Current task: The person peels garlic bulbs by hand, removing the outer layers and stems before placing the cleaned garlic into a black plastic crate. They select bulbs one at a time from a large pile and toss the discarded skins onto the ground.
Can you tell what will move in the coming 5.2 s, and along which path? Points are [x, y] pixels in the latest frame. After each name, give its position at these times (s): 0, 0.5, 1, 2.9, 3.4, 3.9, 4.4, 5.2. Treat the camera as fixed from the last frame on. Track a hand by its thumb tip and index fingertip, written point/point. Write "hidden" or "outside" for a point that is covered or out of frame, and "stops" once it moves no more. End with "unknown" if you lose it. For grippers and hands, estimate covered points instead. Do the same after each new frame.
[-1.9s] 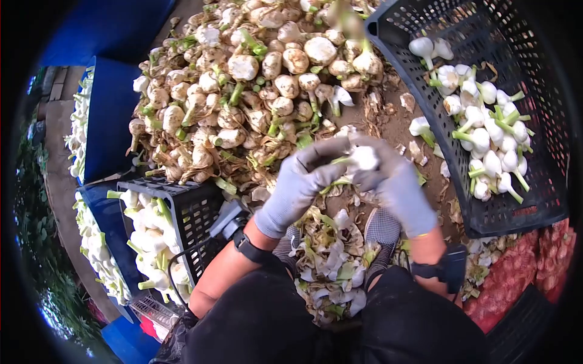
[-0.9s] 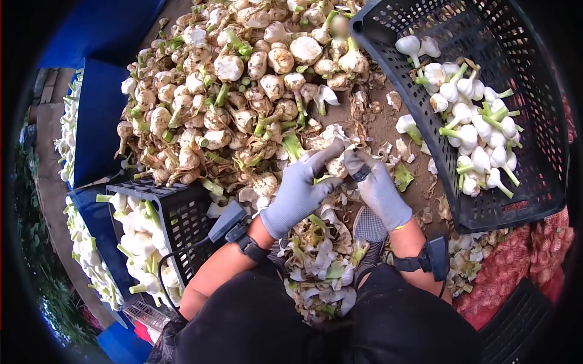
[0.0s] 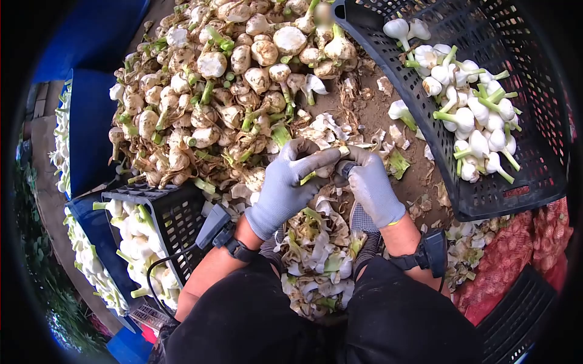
garlic bulb with short stem: [324, 167] [318, 160] [321, 162] [341, 177] hidden hidden hidden hidden
garlic bulb with long stem: hidden hidden hidden hidden hidden [248, 178] [305, 184] [306, 164]
left hand: [323, 183]/[335, 154] [323, 177]/[319, 147] [328, 170]/[322, 140] [320, 202]/[328, 175] [305, 190]/[304, 174] [255, 186]/[247, 164] [294, 203]/[305, 166] [320, 181]/[312, 147]
right hand: [336, 165]/[327, 158] [335, 168]/[337, 163] [331, 165]/[323, 157] [348, 174]/[337, 163] unknown

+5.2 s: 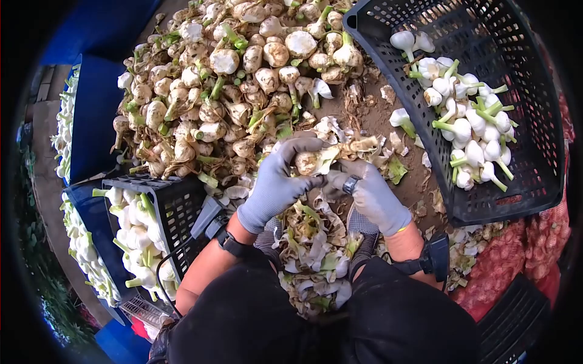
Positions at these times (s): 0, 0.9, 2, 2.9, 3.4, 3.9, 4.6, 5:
garlic bulb with long stem: [310, 163] [311, 161] [315, 169] [415, 23] stops
garlic bulb with slender green stem: [281, 103] [281, 103] [281, 103] [278, 102] [321, 153] [321, 159] [311, 158] [312, 158]
left hand: [324, 180]/[318, 146] [310, 176]/[309, 155] [297, 155]/[313, 145] [274, 107]/[266, 86] [331, 166]/[327, 134] [329, 175]/[322, 141] [294, 141]/[324, 138] [311, 160]/[307, 134]
right hand: [330, 175]/[324, 179] [341, 174]/[336, 169] [346, 161]/[348, 148] [336, 171]/[330, 160] [336, 145]/[333, 143] [342, 154]/[331, 162] [343, 167]/[346, 160] [332, 179]/[328, 167]

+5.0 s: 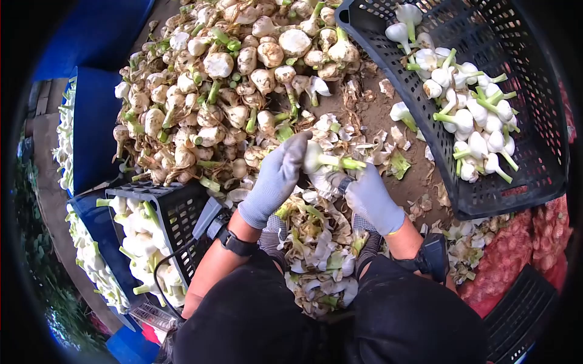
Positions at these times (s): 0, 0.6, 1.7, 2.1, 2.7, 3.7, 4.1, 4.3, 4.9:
garlic bulb with slender green stem: [312, 157] [336, 174] [312, 152] [482, 60] stops
garlic bulb with green stem: hidden hidden hidden [257, 161] [318, 157] [319, 163] [314, 162] [312, 156] [323, 151]
left hand: [310, 160]/[305, 134] [349, 191]/[351, 173] [305, 155]/[312, 139] [263, 169]/[262, 145] [326, 175]/[324, 132] [329, 178]/[328, 142] [318, 155]/[321, 130] [296, 134]/[328, 130] [347, 164]/[327, 135]
right hand: [333, 178]/[329, 166] [371, 136]/[366, 120] [342, 160]/[339, 123] [381, 135]/[370, 97] [338, 145]/[327, 149] [338, 147]/[328, 161] [339, 159]/[339, 167] [348, 157]/[355, 157] [357, 170]/[354, 146]

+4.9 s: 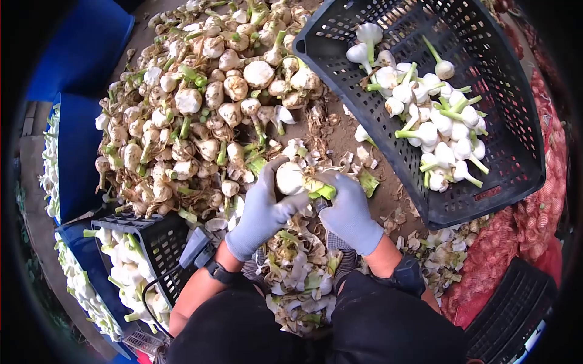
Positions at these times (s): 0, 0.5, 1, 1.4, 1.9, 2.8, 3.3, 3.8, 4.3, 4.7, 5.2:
garlic bulb with green stem: [291, 178] [305, 228] [292, 187] [286, 188] [355, 52] stops
left hand: [307, 193]/[289, 165] [308, 248]/[314, 208] [281, 201]/[278, 166] [271, 187]/[276, 155] [271, 12]/outside [240, 142]/[250, 129] [263, 157]/[273, 145] [266, 157]/[274, 147] [281, 163]/[286, 151] [253, 166]/[259, 155] [255, 148]/[239, 124]
right hand: [320, 196]/[315, 174] [331, 155]/[337, 142] [312, 192]/[308, 179] [363, 176]/[358, 164] [413, 148]/[390, 130] [375, 83]/[362, 77] [416, 169]/[396, 144] [394, 102]/[394, 101] [398, 149]/[388, 134] [397, 106]/[388, 96] [327, 215]/[307, 191]

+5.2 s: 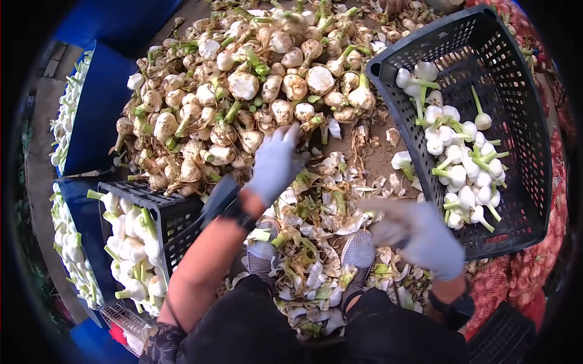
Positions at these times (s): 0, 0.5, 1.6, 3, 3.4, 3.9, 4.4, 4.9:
large garlic bulb with thick stem: [290, 146] [326, 192] [318, 197] [323, 203] [316, 216] [400, 134] [452, 158] [452, 158]
small garlic bulb with thin stem: hidden hidden hidden hidden hidden hidden [339, 170] [330, 196]
left hand: [303, 152]/[294, 124] [329, 195]/[328, 180] [332, 220]/[328, 180] [309, 195]/[308, 175] [325, 202]/[331, 200] [362, 130]/[366, 105] [352, 185]/[355, 161] [350, 211]/[346, 183]
right hand: [382, 234]/[367, 208] [338, 199]/[339, 187] [339, 192]/[332, 197] [344, 215]/[335, 205] [361, 213]/[358, 198] [332, 256]/[335, 247] [363, 185]/[355, 173] [351, 187]/[343, 188]

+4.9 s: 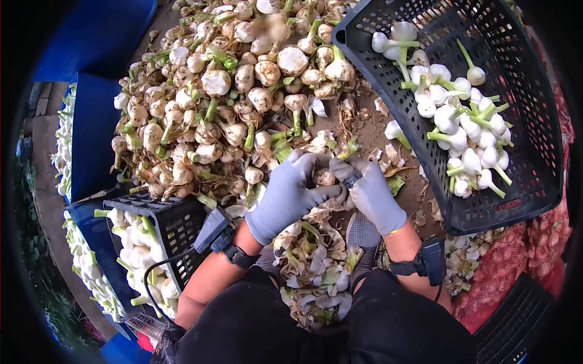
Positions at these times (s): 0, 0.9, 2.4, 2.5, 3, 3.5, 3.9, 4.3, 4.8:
small garlic bulb with thin stem: [324, 177] [316, 175] [317, 174] [301, 166] [377, 152] [461, 140] stops
brownish garlic bulb with green stem: [295, 102] [295, 102] [295, 102] [295, 102] [294, 101] [291, 146] [272, 181] [285, 190] [311, 185]
left hand: [336, 190]/[328, 161] [297, 162]/[328, 171] [306, 164]/[326, 157] [281, 152]/[306, 139] [299, 109]/[308, 104] [290, 152]/[296, 134] [288, 185]/[270, 163] [301, 202]/[282, 178] [324, 205]/[312, 165]
right hand: [335, 164]/[329, 167] [335, 179]/[335, 158] [353, 168]/[345, 162] [384, 159]/[377, 152] [353, 183]/[341, 163] [344, 183]/[339, 157] [321, 235]/[305, 231] [322, 181]/[316, 163] [326, 173]/[317, 178]

